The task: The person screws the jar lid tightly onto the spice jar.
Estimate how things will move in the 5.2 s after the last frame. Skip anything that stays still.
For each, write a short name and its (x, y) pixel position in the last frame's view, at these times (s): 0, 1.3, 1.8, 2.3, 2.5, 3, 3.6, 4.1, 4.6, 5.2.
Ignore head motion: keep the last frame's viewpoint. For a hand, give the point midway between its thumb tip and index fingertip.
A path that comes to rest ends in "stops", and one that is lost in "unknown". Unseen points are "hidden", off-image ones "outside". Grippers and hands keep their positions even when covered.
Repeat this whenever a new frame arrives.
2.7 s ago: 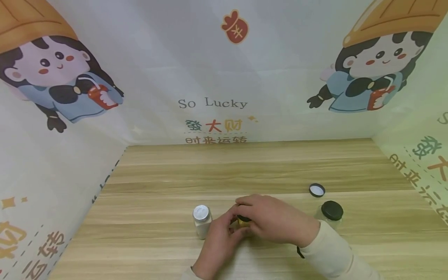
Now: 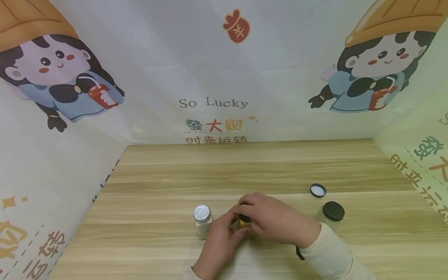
black jar lid: (318, 191) (318, 191) (318, 191) (318, 191) (318, 191) (318, 191) (318, 191) (318, 191) (318, 191) (329, 187)
left hand: (243, 212) (242, 210) (240, 209) (240, 210) (241, 210) (240, 208) (209, 206) (205, 209) stops
right hand: (236, 209) (235, 210) (236, 211) (236, 211) (236, 211) (233, 208) (317, 171) (307, 184) (298, 187) (308, 184)

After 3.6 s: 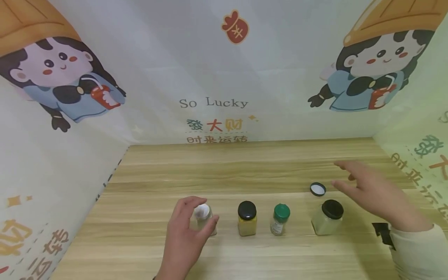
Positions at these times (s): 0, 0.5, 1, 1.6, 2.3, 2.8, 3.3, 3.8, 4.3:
black jar lid: (318, 189) (318, 189) (318, 189) (328, 185) (314, 181) (254, 198) (214, 214) (212, 217) (209, 214)
right hand: (316, 170) (306, 182) (298, 186) (308, 183) (295, 179) (243, 195) (209, 212) (204, 216) (204, 212)

